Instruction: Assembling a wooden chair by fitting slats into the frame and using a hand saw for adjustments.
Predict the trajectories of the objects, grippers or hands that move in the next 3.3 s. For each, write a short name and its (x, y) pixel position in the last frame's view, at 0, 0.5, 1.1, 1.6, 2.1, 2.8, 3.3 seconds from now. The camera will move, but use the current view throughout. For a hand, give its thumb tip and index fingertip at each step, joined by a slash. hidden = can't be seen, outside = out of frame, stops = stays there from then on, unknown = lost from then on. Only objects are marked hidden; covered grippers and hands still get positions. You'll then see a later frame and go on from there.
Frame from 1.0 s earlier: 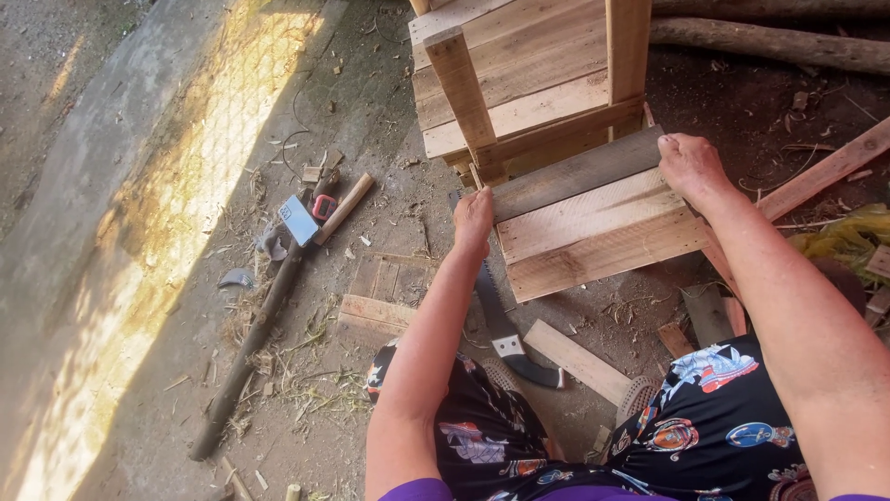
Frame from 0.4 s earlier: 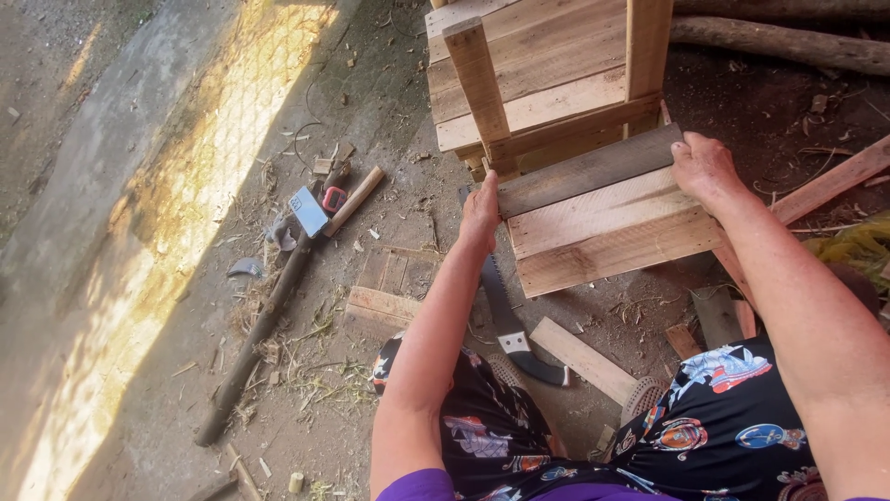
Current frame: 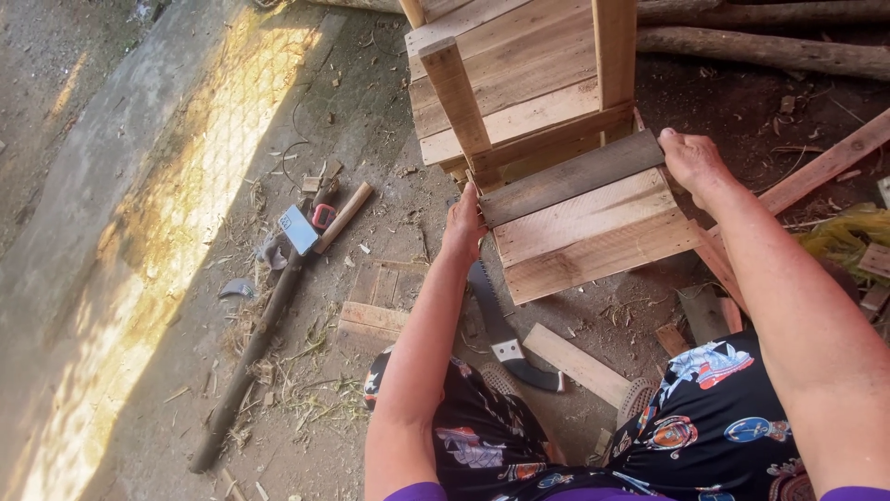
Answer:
dark gray-brown wooden slat: (573, 178) (569, 177) (569, 177) (546, 141) (620, 110) (580, 172) (583, 175)
left hand: (467, 185)/(481, 194) (464, 185)/(478, 195) (469, 187)/(479, 195) (486, 176)/(454, 159) (562, 211)/(531, 158) (523, 224)/(514, 176) (525, 226)/(516, 175)
right hand: (664, 132)/(659, 146) (600, 189)/(570, 150) (578, 168)/(566, 153) (585, 135)/(578, 130) (600, 149)/(600, 138) (661, 148)/(663, 134) (663, 153)/(664, 141)

